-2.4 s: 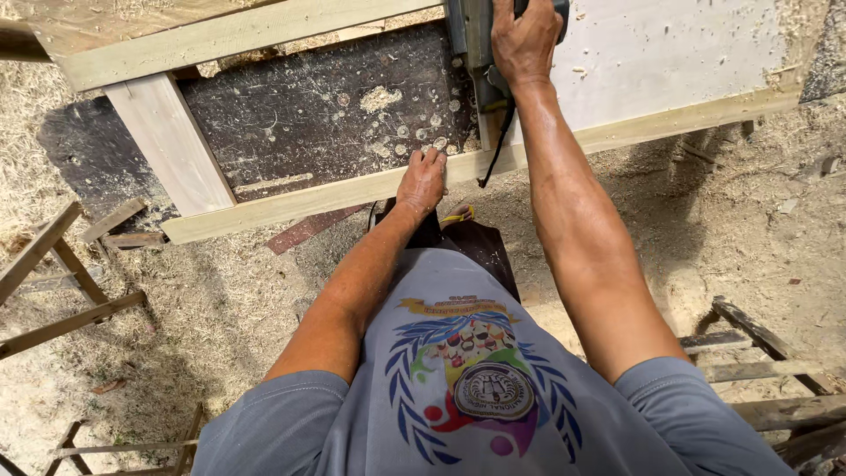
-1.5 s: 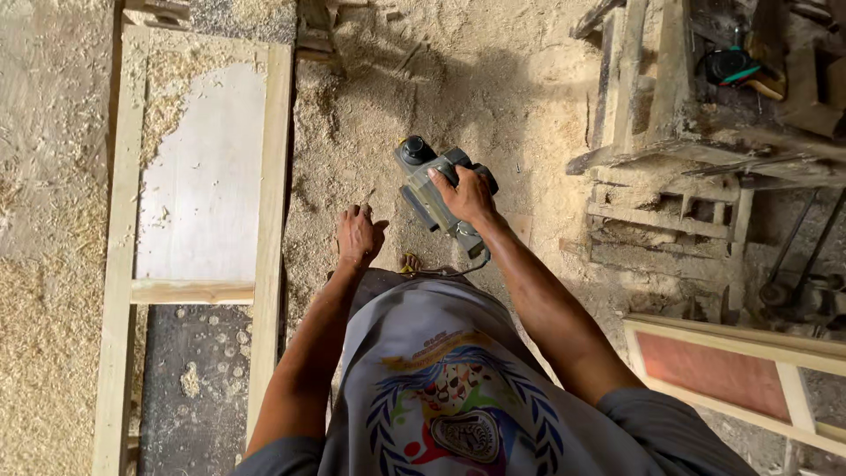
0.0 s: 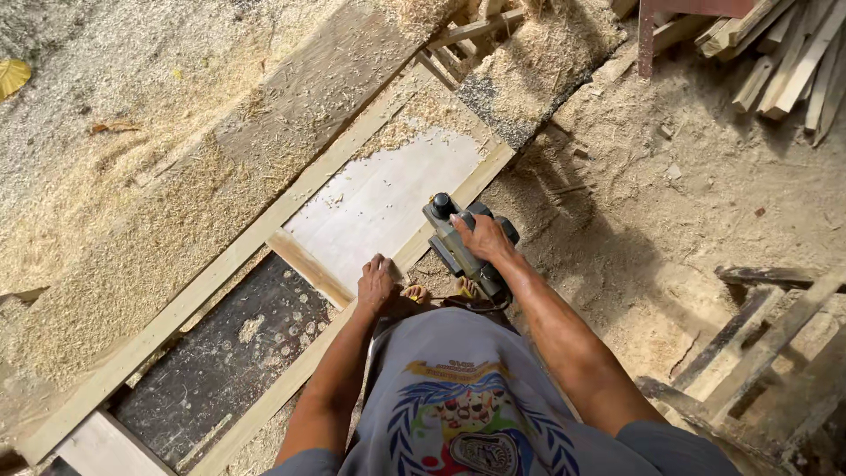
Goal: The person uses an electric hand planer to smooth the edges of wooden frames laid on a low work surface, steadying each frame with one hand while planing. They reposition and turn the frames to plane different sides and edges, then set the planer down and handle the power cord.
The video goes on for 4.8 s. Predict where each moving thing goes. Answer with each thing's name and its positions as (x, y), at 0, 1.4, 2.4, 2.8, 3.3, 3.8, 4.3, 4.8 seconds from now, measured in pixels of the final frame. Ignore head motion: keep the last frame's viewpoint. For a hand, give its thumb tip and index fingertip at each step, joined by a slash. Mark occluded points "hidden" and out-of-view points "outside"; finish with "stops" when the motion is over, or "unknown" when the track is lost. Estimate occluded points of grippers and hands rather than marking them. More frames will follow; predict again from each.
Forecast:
dark green electric hand planer: (469, 245) (471, 234) (471, 205) (468, 187) (480, 168) (481, 165) (481, 164) (500, 131)
left hand: (392, 269)/(393, 251) (411, 290)/(382, 250) (400, 266)/(374, 257) (403, 268)/(369, 258) (485, 241)/(447, 247) (482, 245)/(454, 263) (465, 234)/(426, 228) (476, 211)/(443, 220)
right hand: (448, 218)/(461, 226) (442, 216)/(467, 225) (438, 202)/(464, 204) (438, 191)/(470, 181) (456, 167)/(479, 158) (462, 165)/(479, 158) (461, 163)/(483, 152) (489, 130)/(495, 125)

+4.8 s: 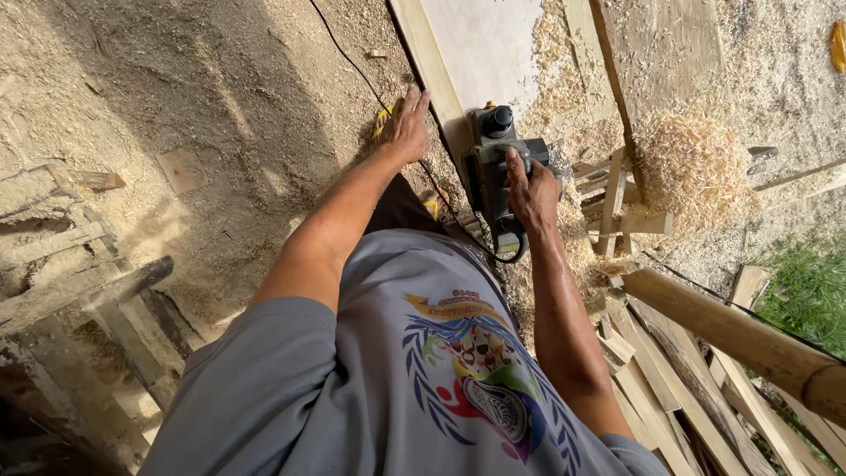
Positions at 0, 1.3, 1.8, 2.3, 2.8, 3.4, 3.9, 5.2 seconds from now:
dark green electric hand planer: (502, 172) (462, 145) (447, 99) (422, 34) outside outside outside outside
black power cord: (368, 82) (368, 82) (368, 82) (368, 82) (368, 82) outside outside outside
left hand: (419, 128)/(424, 81) (436, 63)/(429, 50) (381, 5)/(375, 2) outside (348, 3)/outside outside outside outside
right hand: (511, 151)/(511, 175) (460, 157)/(475, 169) (443, 108)/(457, 121) (414, 31)/(432, 48) outside outside outside outside

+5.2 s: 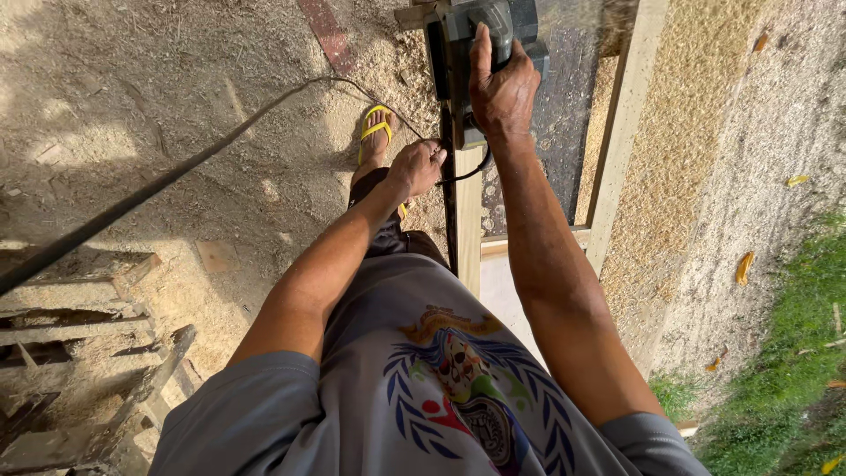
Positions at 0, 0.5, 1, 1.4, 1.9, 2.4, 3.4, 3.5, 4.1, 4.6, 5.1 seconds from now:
dark green electric hand planer: (481, 50) outside outside (514, 121) (531, 224) (536, 213) (536, 213) (536, 213) (536, 213) hidden hidden
black power cord: (418, 135) (398, 80) (344, 76) (410, 116) (427, 227) (357, 215) (308, 115) (301, 104) outside stops
left hand: (448, 145)/(444, 142) (437, 77)/(429, 82) (390, 56)/(388, 48) (417, 97)/(410, 87) (441, 214)/(438, 191) (373, 194)/(367, 168) outside outside outside outside outside

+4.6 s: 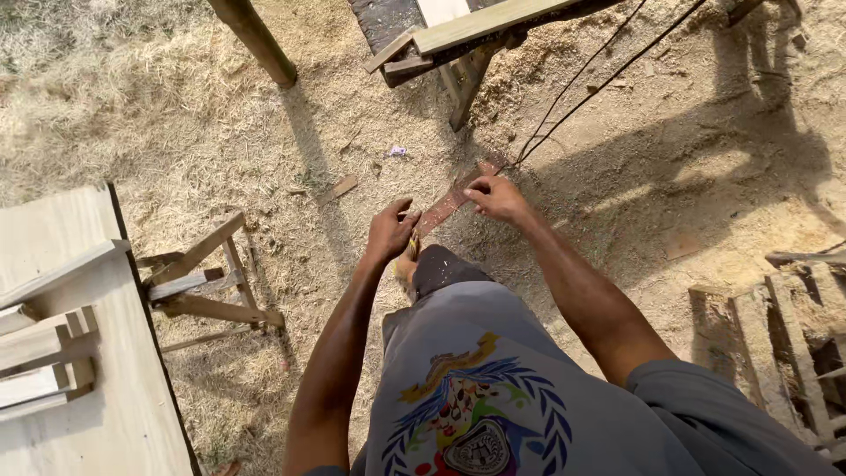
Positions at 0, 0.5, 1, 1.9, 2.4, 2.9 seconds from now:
left hand: (417, 214)/(408, 201) (409, 153)/(405, 144) (410, 133)/(409, 129) (426, 149)/(403, 144) (421, 127)/(408, 117) (414, 111)/(408, 109)
right hand: (465, 189)/(467, 189) (444, 132)/(445, 136) (427, 124)/(431, 128) (440, 159)/(443, 162) (432, 143)/(436, 147) (444, 123)/(447, 129)

